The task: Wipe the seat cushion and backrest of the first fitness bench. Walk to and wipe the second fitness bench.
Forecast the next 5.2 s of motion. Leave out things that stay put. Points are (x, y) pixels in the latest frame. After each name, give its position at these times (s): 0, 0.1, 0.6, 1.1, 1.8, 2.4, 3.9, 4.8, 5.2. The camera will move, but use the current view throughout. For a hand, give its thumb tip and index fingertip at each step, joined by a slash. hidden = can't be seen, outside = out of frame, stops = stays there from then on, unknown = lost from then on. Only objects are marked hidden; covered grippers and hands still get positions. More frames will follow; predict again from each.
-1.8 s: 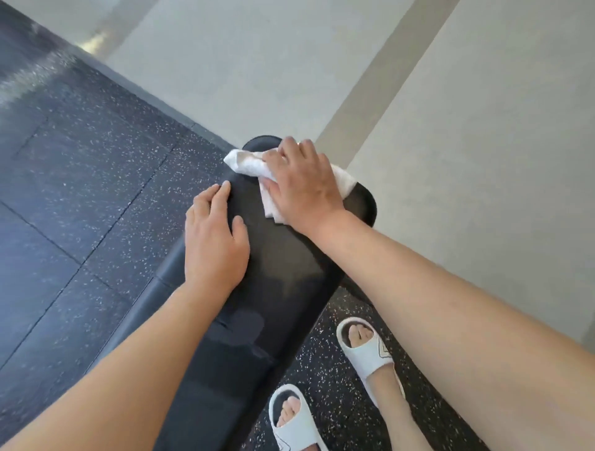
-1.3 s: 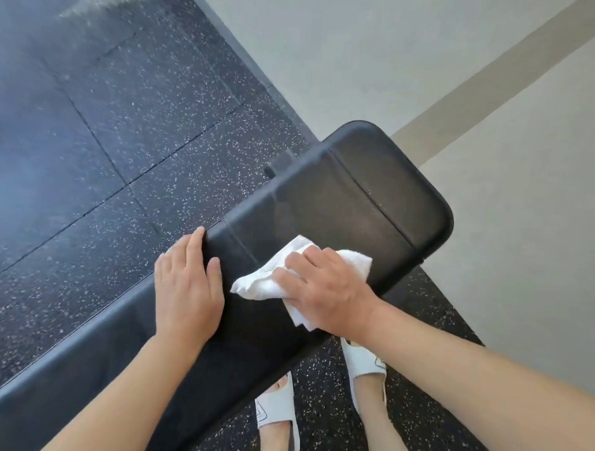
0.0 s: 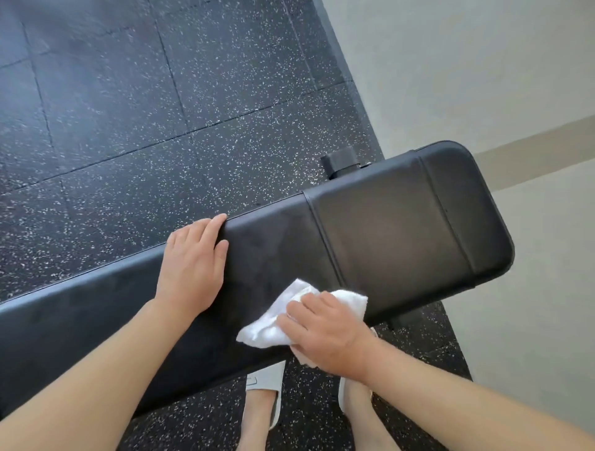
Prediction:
white cleaning cloth: (296, 316) (317, 299) (275, 233) (254, 227) (305, 181) hidden hidden hidden hidden
left hand: (221, 242)/(217, 219) (219, 244)/(215, 219) (211, 245)/(211, 220) (208, 248)/(210, 226) (157, 215)/(150, 170) unknown
right hand: (297, 324)/(293, 321) (313, 312)/(308, 306) (272, 237)/(275, 230) (246, 228)/(250, 218) (291, 172)/(305, 145) unknown

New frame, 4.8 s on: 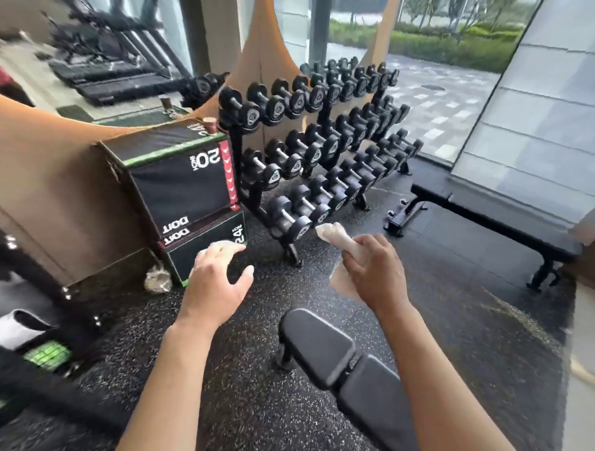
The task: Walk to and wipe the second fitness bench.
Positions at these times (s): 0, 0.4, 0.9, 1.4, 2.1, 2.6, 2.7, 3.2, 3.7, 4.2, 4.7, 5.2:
white cleaning cloth: (348, 255) (255, 232) (251, 180) (238, 154) (245, 143) (296, 142) (306, 140) (337, 136) (360, 118) (403, 124) (444, 126) (455, 121)
left hand: (248, 269)/(244, 250) (159, 267)/(153, 251) (174, 199)/(169, 185) (168, 161)/(166, 151) (193, 137)/(193, 126) (255, 127)/(257, 117) (267, 123)/(268, 113) (305, 120)/(307, 113) (338, 105)/(342, 99) (381, 111)/(386, 106) (419, 111)/(422, 108) (434, 108)/(437, 105)
right hand: (345, 254)/(352, 243) (252, 229)/(257, 220) (250, 175)/(253, 174) (236, 150)/(239, 150) (245, 141)/(251, 139) (296, 140)/(301, 140) (305, 138)/(311, 138) (335, 132)/(342, 134) (361, 113)/(367, 116) (405, 120)/(409, 123) (447, 121)/(451, 126) (458, 115)/(461, 121)

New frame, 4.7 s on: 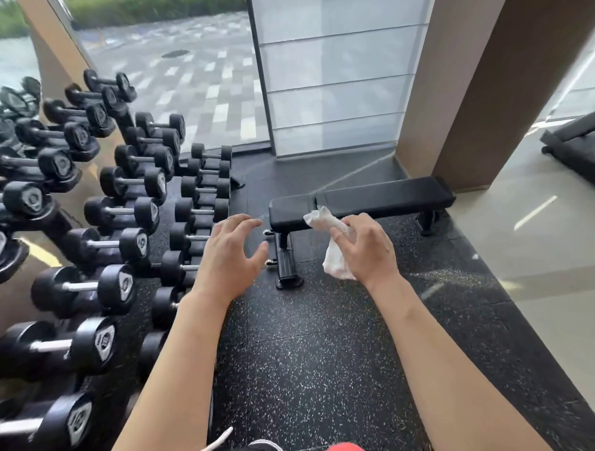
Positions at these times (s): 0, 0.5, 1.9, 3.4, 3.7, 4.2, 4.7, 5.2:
white cleaning cloth: (336, 239) (317, 183) (306, 111) (275, 209) (278, 214) (277, 206) (292, 196) (305, 194)
left hand: (264, 244)/(258, 222) (262, 179)/(261, 165) (269, 110)/(265, 105) (265, 215)/(266, 211) (266, 215)/(267, 211) (268, 209)/(268, 204) (281, 209)/(280, 203) (281, 209)/(279, 204)
right hand: (336, 229)/(343, 228) (316, 173)/(323, 177) (306, 104)/(307, 105) (273, 212)/(272, 208) (280, 214)/(277, 211) (277, 206)/(276, 203) (293, 194)/(292, 191) (307, 192)/(307, 191)

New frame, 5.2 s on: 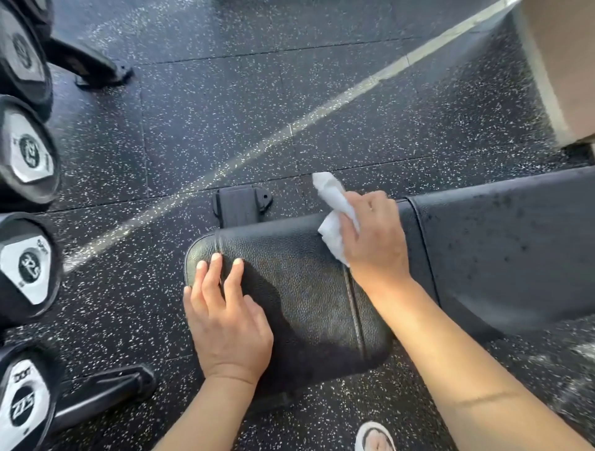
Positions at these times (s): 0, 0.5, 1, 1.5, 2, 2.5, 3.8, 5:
white cleaning cloth: (338, 216) (316, 303) (274, 224) (324, 266) (338, 348) (290, 249) (254, 229) (242, 223)
left hand: (243, 298)/(230, 266) (242, 297)/(229, 267) (242, 297)/(229, 266) (241, 297)/(228, 266) (242, 296)/(228, 264) (240, 296)/(230, 264) (246, 302)/(235, 267) (250, 308)/(238, 269)
right hand: (352, 214)/(347, 196) (326, 311)/(307, 292) (275, 216)/(269, 201) (336, 273)/(323, 254) (349, 356)/(339, 336) (304, 256)/(288, 231) (251, 224)/(249, 215) (236, 213)/(244, 217)

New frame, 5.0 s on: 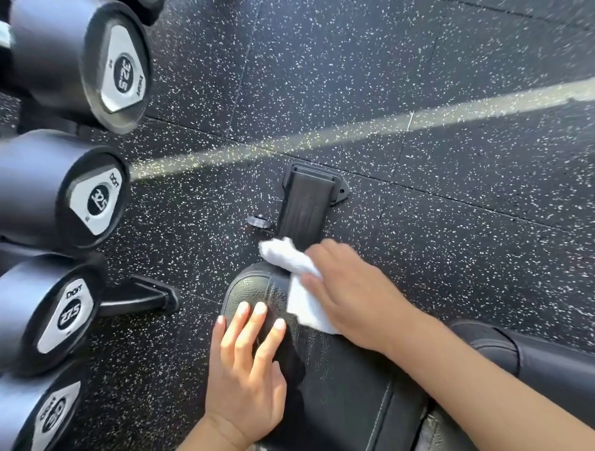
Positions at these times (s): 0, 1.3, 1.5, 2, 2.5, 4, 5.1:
white cleaning cloth: (303, 282) (203, 379) (208, 345) (213, 354) (311, 373) (294, 420) outside
left hand: (273, 360)/(279, 317) outside/(265, 422) outside/(263, 432) outside/(261, 440) (234, 339)/(244, 311) (314, 341)/(336, 296) (310, 355)/(355, 340)
right hand: (302, 272)/(309, 270) (178, 408)/(193, 390) (186, 342)/(210, 327) (208, 366)/(215, 343) (319, 397)/(302, 370) (282, 423)/(293, 414) outside

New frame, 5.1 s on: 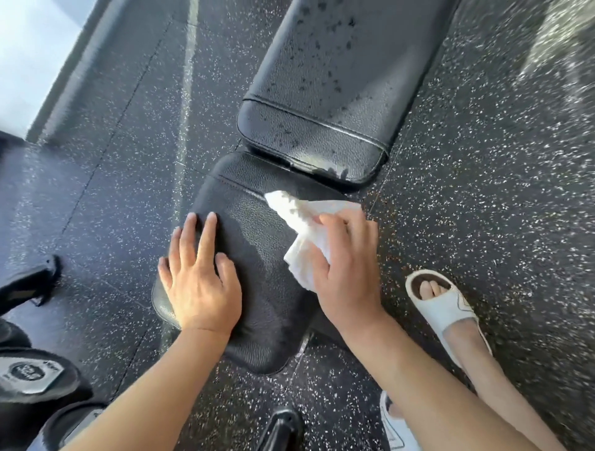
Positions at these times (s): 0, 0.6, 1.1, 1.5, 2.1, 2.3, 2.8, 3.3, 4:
white cleaning cloth: (311, 232) (348, 198) (298, 248) (230, 147) (317, 181) (237, 142) (252, 163) (210, 140) (318, 101)
left hand: (219, 254)/(208, 215) (220, 258)/(209, 216) (218, 256)/(208, 215) (220, 257)/(206, 216) (221, 257)/(205, 216) (221, 256)/(204, 215) (222, 254)/(209, 218) (244, 224)/(229, 191) (270, 139)/(249, 129)
right hand: (320, 244)/(323, 220) (354, 204)/(363, 199) (299, 262)/(303, 243) (222, 144)/(217, 132) (319, 181)/(313, 175) (237, 141)/(232, 132) (257, 155)/(252, 152) (208, 130)/(214, 122) (323, 102)/(316, 96)

